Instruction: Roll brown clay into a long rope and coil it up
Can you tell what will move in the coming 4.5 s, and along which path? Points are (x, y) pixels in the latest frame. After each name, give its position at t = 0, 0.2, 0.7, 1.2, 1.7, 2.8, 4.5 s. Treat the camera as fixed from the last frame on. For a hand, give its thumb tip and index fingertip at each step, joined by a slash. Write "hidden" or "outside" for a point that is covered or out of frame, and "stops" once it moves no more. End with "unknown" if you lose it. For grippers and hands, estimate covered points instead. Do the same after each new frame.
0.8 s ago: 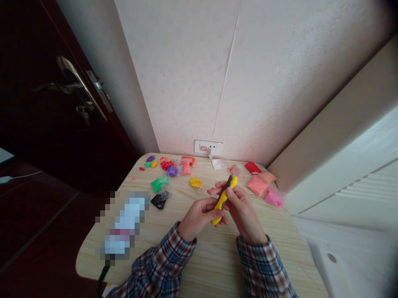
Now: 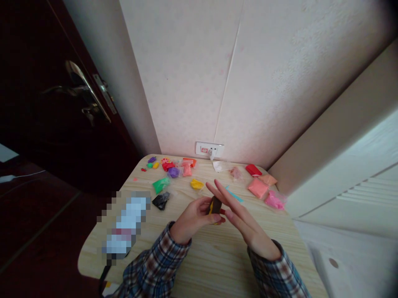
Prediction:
brown and yellow clay lump: (215, 206) (217, 207) (226, 207) (224, 209) (215, 208) (215, 206) (222, 203)
left hand: (226, 219)/(222, 202) (228, 220)/(221, 200) (229, 216)/(227, 218) (230, 217)/(226, 211) (216, 201)/(218, 213) (217, 195)/(224, 194) (213, 204)/(223, 185)
right hand: (225, 212)/(217, 183) (219, 207)/(207, 191) (225, 192)/(218, 199) (226, 200)/(214, 191) (209, 220)/(212, 190) (213, 207)/(208, 203) (227, 198)/(227, 171)

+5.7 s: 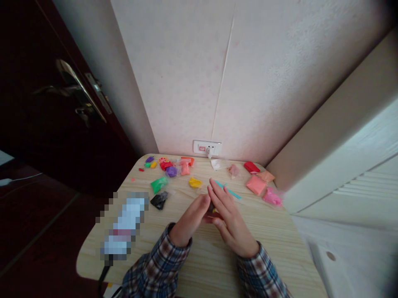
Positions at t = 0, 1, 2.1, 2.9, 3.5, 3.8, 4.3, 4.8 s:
brown and yellow clay lump: (211, 208) (215, 206) (196, 188) (193, 189) (192, 194) (195, 199) (206, 208) (211, 199)
clear plastic bag with brown clay remnants: (233, 171) (233, 171) (227, 188) (229, 194) (235, 192) (229, 177) stops
left hand: (211, 195)/(220, 195) (222, 216)/(224, 211) (202, 194)/(202, 191) (201, 193)/(200, 190) (195, 190)/(200, 196) (196, 194)/(204, 201) (218, 223)/(213, 218) (205, 194)/(217, 207)
right hand: (210, 219)/(207, 189) (215, 211)/(208, 202) (232, 176)/(217, 181) (230, 187)/(231, 201) (241, 186)/(236, 200) (239, 175)/(243, 173) (204, 208)/(195, 204) (219, 188)/(208, 184)

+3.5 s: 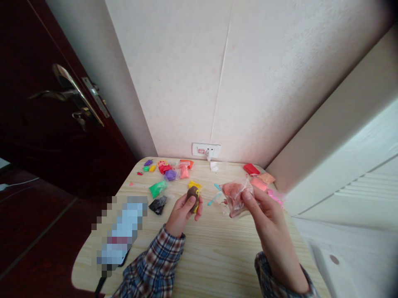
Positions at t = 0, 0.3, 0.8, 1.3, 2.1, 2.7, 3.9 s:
brown and yellow clay lump: (193, 199) (196, 203) (207, 213) (212, 203) (204, 207) (214, 215) (208, 202)
clear plastic bag with brown clay remnants: (237, 197) (230, 183) stops
left hand: (196, 195)/(201, 201) (197, 199)/(205, 205) (220, 230)/(214, 224) (206, 198)/(219, 212) (213, 207)/(216, 200) (213, 203)/(216, 190) (196, 186)/(221, 173)
right hand: (243, 191)/(238, 206) (241, 179)/(244, 176) (206, 214)/(196, 209) (220, 192)/(209, 189) (231, 199)/(227, 178) (221, 189)/(211, 176) unknown

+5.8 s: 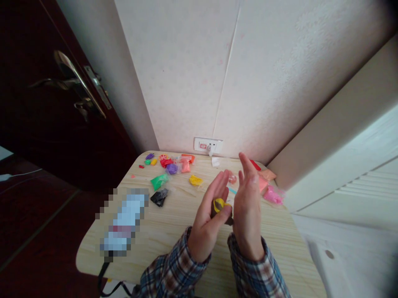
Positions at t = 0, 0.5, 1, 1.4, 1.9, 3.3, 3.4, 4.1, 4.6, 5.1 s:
brown and yellow clay lump: (221, 209) (226, 205) (211, 208) (215, 203) (221, 201) (223, 217) (224, 219) (237, 208) (216, 195) (219, 201)
left hand: (232, 206)/(225, 174) (215, 193)/(224, 170) (200, 179)/(220, 165) (216, 195)/(224, 182) (233, 210)/(225, 185) (228, 215)/(203, 168) (227, 215)/(207, 170) (231, 205)/(231, 212) (207, 188)/(217, 179) (226, 205)/(224, 182)
right hand: (254, 176)/(245, 155) (239, 174)/(236, 153) (222, 185)/(230, 154) (256, 170)/(241, 157) (222, 198)/(214, 189) (230, 224)/(216, 199) (229, 227)/(218, 202) (252, 194)/(246, 190) (219, 224)/(231, 187) (244, 210)/(238, 178)

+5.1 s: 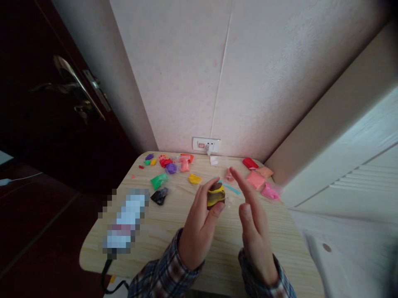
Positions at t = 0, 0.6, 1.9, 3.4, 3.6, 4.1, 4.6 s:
brown and yellow clay lump: (216, 196) (224, 201) (217, 200) (212, 197) (212, 196) (226, 204) (201, 205)
left hand: (223, 200)/(220, 179) (233, 225)/(225, 186) (216, 199)/(221, 182) (188, 189)/(198, 196) (194, 191)/(205, 192) (214, 205)/(222, 212) (201, 181)/(220, 182)
right hand: (239, 203)/(234, 173) (222, 207)/(224, 189) (216, 209)/(223, 182) (253, 200)/(242, 225) (240, 202)/(225, 224) (227, 201)/(223, 210) (200, 224)/(201, 189)

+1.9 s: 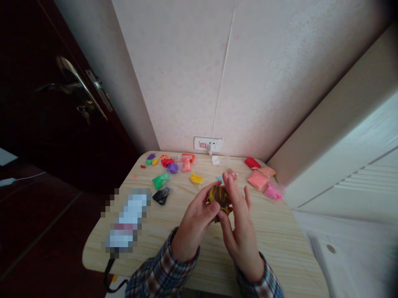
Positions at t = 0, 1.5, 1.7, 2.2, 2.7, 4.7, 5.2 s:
brown and yellow clay lump: (220, 200) (214, 198) (214, 196) (228, 204) (203, 205) (206, 211) (212, 215)
left hand: (219, 200)/(224, 182) (191, 189)/(200, 196) (196, 191)/(207, 192) (216, 206)/(224, 213) (203, 182)/(222, 183) (212, 189)/(208, 173) (206, 206)/(207, 171)
right hand: (218, 209)/(226, 182) (257, 201)/(245, 226) (243, 203)/(227, 224) (229, 202)/(225, 210) (203, 224)/(204, 189) (220, 192)/(230, 157) (219, 203)/(223, 164)

